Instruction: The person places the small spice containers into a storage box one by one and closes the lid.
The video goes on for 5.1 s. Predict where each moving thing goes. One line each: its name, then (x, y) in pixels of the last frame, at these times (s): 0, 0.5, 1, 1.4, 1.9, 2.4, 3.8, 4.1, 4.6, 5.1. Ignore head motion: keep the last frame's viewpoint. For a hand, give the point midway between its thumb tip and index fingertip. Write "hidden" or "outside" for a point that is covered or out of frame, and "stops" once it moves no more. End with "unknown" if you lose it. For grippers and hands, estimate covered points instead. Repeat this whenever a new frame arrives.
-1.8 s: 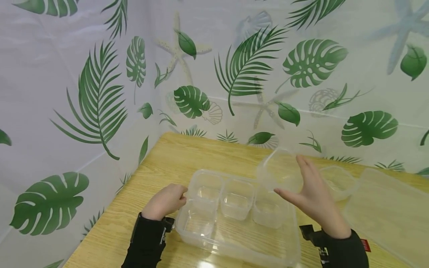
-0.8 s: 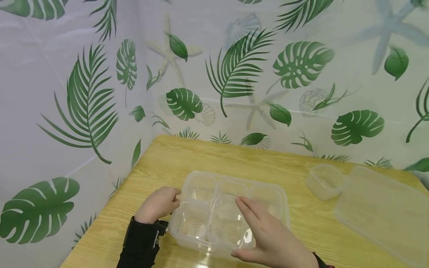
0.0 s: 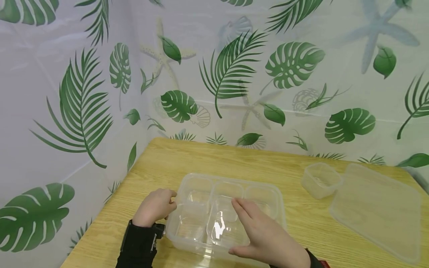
small clear plastic container: (228, 221) (229, 221) (230, 222) (232, 226) (236, 228) (235, 229) (238, 231) (238, 233) (232, 233) (228, 233)
right hand: (236, 216) (238, 220) (238, 219) (238, 221) (242, 226) (241, 227) (254, 225) (256, 227) (251, 227) (249, 228)

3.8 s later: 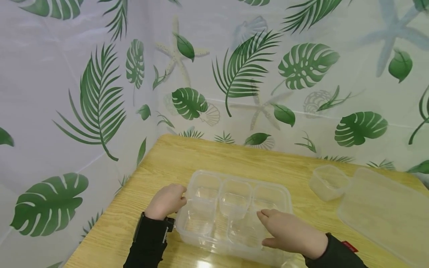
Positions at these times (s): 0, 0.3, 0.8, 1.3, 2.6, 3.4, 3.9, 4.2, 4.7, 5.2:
small clear plastic container: (246, 229) (246, 230) (240, 230) (236, 230) (232, 225) stops
right hand: (262, 224) (264, 226) (259, 225) (257, 226) (261, 216) (289, 196) (323, 186) (349, 187) (364, 203) (352, 206)

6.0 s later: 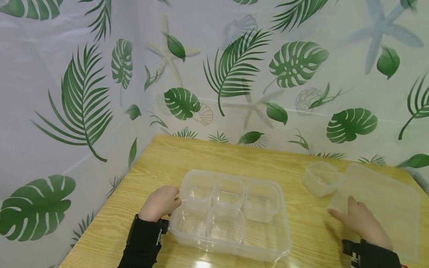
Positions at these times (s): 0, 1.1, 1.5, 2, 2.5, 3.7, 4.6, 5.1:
small clear plastic container: (322, 179) (322, 179) (322, 180) (320, 187) (318, 190) (315, 192) (306, 186) (287, 204)
right hand: (335, 197) (319, 185) (316, 185) (316, 192) (316, 195) (321, 184) (312, 179) (293, 196)

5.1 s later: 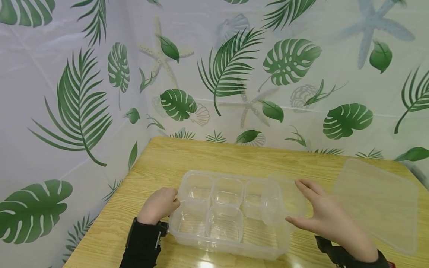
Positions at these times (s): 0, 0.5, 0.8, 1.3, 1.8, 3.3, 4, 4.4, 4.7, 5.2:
small clear plastic container: (284, 201) (273, 218) (269, 219) (264, 220) (261, 224) (263, 228) stops
right hand: (290, 192) (279, 202) (276, 205) (271, 206) (266, 212) (268, 223) stops

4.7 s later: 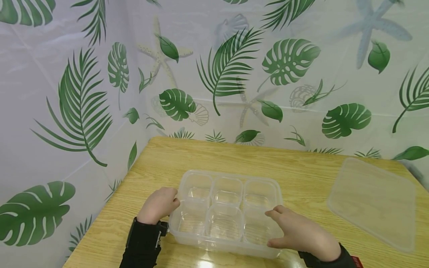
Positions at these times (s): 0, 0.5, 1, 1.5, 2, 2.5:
right hand: (268, 222) (268, 222) (267, 224) (273, 230) (270, 221) (278, 210)

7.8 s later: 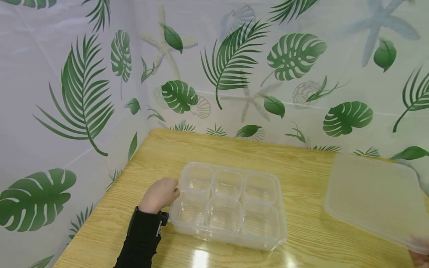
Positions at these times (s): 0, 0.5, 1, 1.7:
translucent rectangular lid: hidden hidden (299, 171) (260, 175)
left hand: (186, 188) (187, 186) (183, 174) (182, 160)

